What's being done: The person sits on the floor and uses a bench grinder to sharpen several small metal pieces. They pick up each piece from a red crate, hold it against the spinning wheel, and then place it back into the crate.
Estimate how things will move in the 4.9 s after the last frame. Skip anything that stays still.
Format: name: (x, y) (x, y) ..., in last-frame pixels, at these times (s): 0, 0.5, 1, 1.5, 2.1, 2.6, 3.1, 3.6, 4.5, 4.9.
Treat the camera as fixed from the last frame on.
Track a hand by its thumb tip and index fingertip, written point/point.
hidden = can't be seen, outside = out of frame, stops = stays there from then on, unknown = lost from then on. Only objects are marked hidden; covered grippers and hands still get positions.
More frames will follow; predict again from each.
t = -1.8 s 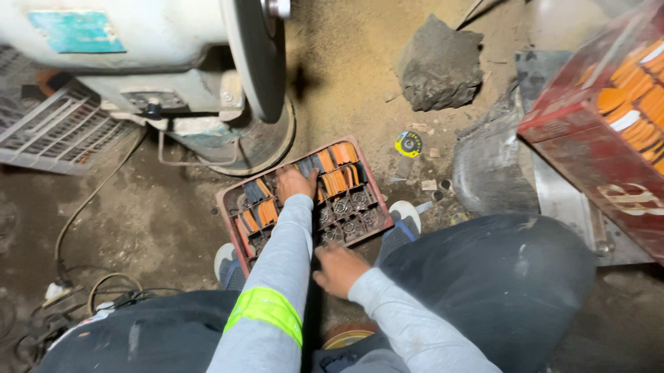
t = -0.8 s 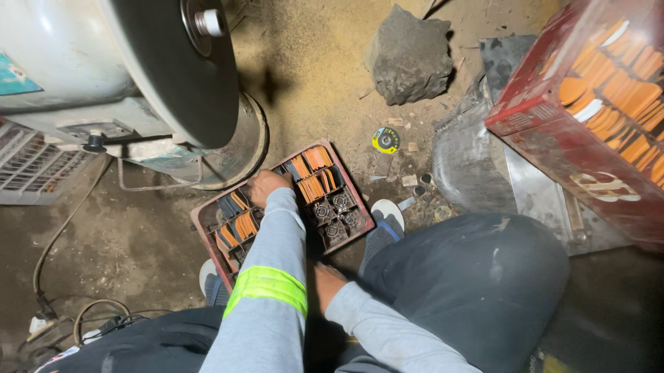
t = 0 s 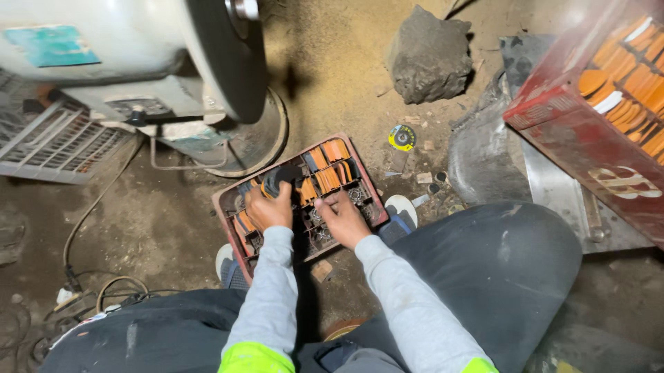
stack of curved metal pieces: (276, 181) (312, 237) (296, 289) (289, 265) (302, 229) (303, 233) (314, 243) stops
curved dark gray metal piece: hidden hidden hidden hidden hidden hidden (285, 217) (262, 150) (271, 170) (256, 131)
left hand: (282, 181)/(261, 185) (323, 272)/(293, 245) (280, 253)/(292, 257) (258, 234)/(271, 238) (268, 232)/(269, 228) (265, 234)/(264, 229) (288, 259)/(272, 229) (272, 182)/(274, 165) (284, 203)/(271, 177) (264, 161)/(275, 150)
right hand: (316, 201)/(328, 200) (306, 226)/(302, 229) (292, 327)/(303, 293) (293, 296)/(300, 262) (308, 252)/(317, 224) (309, 248)/(314, 229) (300, 226)/(290, 208) (272, 162)/(263, 127) (287, 175)/(274, 148) (272, 141)/(259, 105)

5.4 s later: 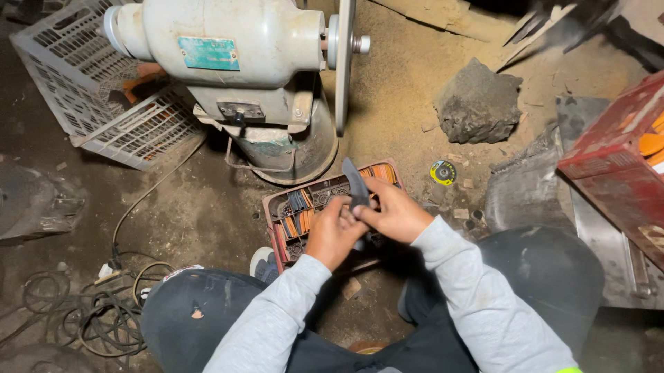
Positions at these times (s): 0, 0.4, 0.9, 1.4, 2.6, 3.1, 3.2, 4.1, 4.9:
curved dark gray metal piece: (357, 184) (361, 184) (344, 128) (350, 168) (346, 121) (348, 189) (354, 193) (389, 228) hidden
left hand: (368, 221)/(354, 202) (358, 198)/(346, 174) (346, 150)/(351, 163) (345, 192)/(334, 179) (348, 152)/(355, 163) (331, 207)/(322, 184) (337, 208)/(329, 187) (344, 238)/(351, 228) (362, 208)/(357, 210)
right hand: (361, 212)/(353, 189) (378, 181)/(374, 163) (363, 143)/(349, 117) (382, 176)/(358, 173) (362, 144)/(350, 121) (382, 191)/(366, 176) (385, 193)/(372, 181) (398, 230)/(413, 225) (371, 216)/(362, 201)

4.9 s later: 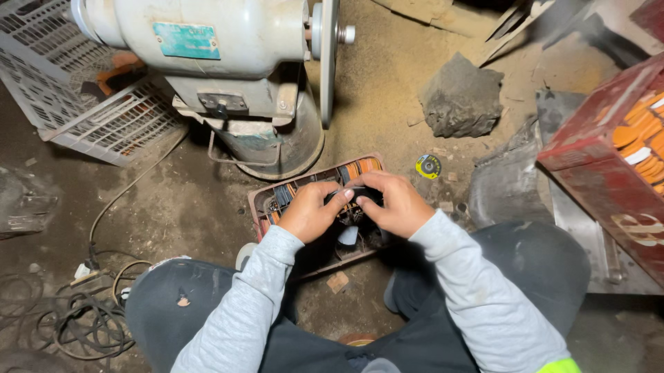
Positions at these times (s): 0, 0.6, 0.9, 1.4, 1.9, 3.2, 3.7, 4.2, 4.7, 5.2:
curved dark gray metal piece: (348, 191) (349, 169) (348, 165) (341, 141) (334, 116) (339, 140) (335, 120) (338, 150) (340, 154) (346, 172)
left hand: (351, 194)/(345, 196) (349, 191)/(350, 191) (344, 181)/(346, 175) (349, 169)/(350, 162) (338, 149)/(342, 150) (347, 174)/(345, 156) (337, 151)/(343, 147) (339, 186)/(328, 165) (342, 191)/(336, 173) (354, 191)/(335, 158)
right hand: (360, 201)/(351, 186) (363, 167)/(371, 138) (362, 158)/(358, 151) (347, 139)/(344, 127) (349, 130)/(339, 107) (358, 148)/(346, 126) (348, 134)/(339, 100) (361, 162)/(344, 142) (344, 184)/(337, 154) (368, 160)/(362, 148)

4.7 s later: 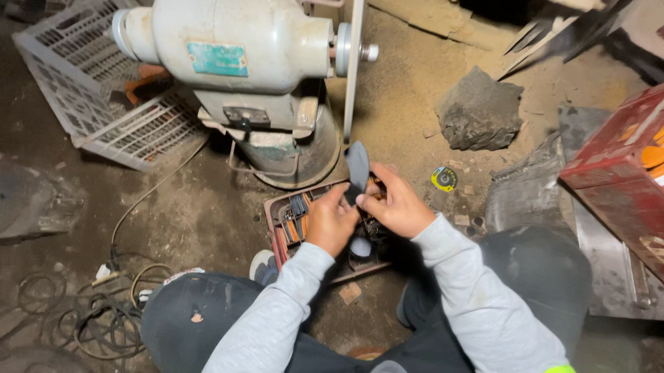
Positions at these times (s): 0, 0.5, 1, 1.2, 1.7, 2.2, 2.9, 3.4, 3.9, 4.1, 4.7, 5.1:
curved dark gray metal piece: (357, 170) (363, 189) (354, 127) (353, 134) (352, 159) (345, 168) (346, 162) (352, 146) (364, 194) (383, 209) (391, 235) (395, 239)
left hand: (357, 205)/(351, 188) (370, 207)/(352, 174) (355, 156)/(362, 155) (354, 164)/(363, 165) (362, 183)/(360, 166) (355, 194)/(359, 182) (357, 189)/(359, 177) (356, 168)/(360, 169) (366, 213)/(375, 201) (379, 230)/(392, 228) (350, 232)/(338, 211) (344, 222)/(328, 201)
right hand: (360, 201)/(354, 170) (385, 178)/(380, 165) (373, 143)/(359, 119) (370, 152)/(357, 130) (374, 163)/(360, 149) (365, 176)/(352, 163) (370, 170)/(353, 156) (366, 156)/(356, 137) (385, 201)/(374, 185) (394, 207)/(392, 203) (403, 231)/(406, 224) (351, 253)/(353, 232)

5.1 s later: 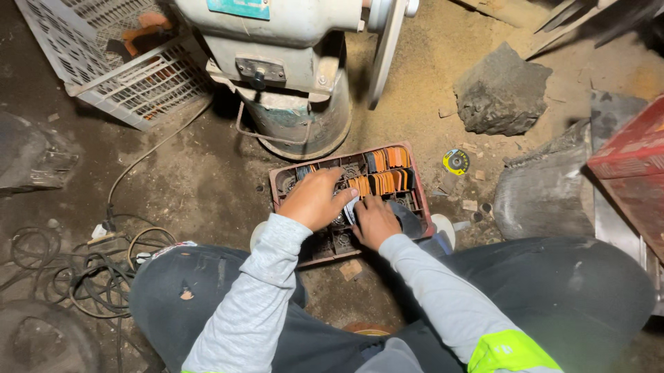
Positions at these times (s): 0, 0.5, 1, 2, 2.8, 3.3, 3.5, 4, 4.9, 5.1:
curved dark gray metal piece: hidden (368, 179) (374, 125) (371, 141) (368, 152) (393, 163) (379, 138) (374, 102) (376, 95) (367, 132)
left hand: (357, 191)/(341, 169) (365, 211)/(343, 180) (377, 157)/(379, 147) (374, 176)/(364, 155) (385, 185)/(379, 166) (382, 181)/(373, 147) (379, 164)/(375, 153) (374, 125)/(379, 133) (376, 123)/(382, 128) (371, 158)/(361, 144)
right hand: (356, 228)/(360, 207) (365, 193)/(372, 173) (385, 138)/(381, 111) (396, 151)/(382, 128) (385, 166)/(373, 139) (396, 168)/(400, 152) (407, 125)/(395, 124) (389, 118)/(379, 90) (390, 112)/(380, 87) (396, 135)/(380, 126)

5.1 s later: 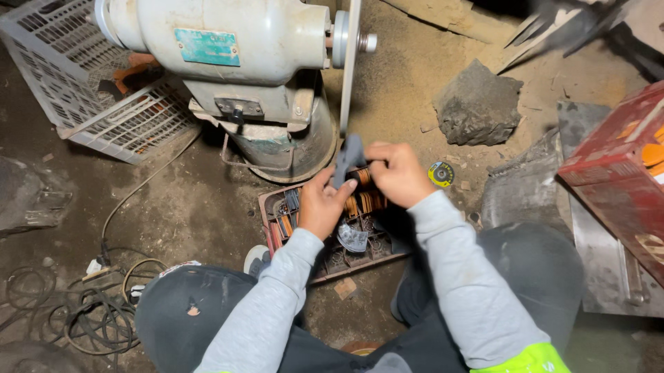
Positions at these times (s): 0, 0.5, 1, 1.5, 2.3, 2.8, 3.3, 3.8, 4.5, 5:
curved dark gray metal piece: (349, 159) (351, 126) (354, 159) (351, 140) (355, 152) (349, 149) (388, 199) (391, 229) hidden hidden
mottled curved gray metal piece: (353, 237) (353, 237) (353, 237) (353, 237) (353, 237) (353, 237) (353, 237) (353, 237) (374, 206) (366, 167)
left hand: (354, 183)/(344, 169) (351, 153)/(355, 162) (356, 181)/(351, 166) (354, 172)/(360, 168) (366, 184)/(361, 161) (359, 186)/(357, 165) (363, 232)/(353, 194) (343, 234)/(353, 222) (361, 220)/(356, 199) (364, 191)/(363, 182)
right hand: (376, 161)/(360, 153) (366, 142)/(356, 120) (381, 164)/(366, 152) (370, 156)/(355, 134) (365, 161)/(360, 142) (368, 167)/(349, 145) (400, 193)/(399, 186) (401, 224)/(395, 216) (373, 205)/(373, 199) (374, 163)/(364, 144)

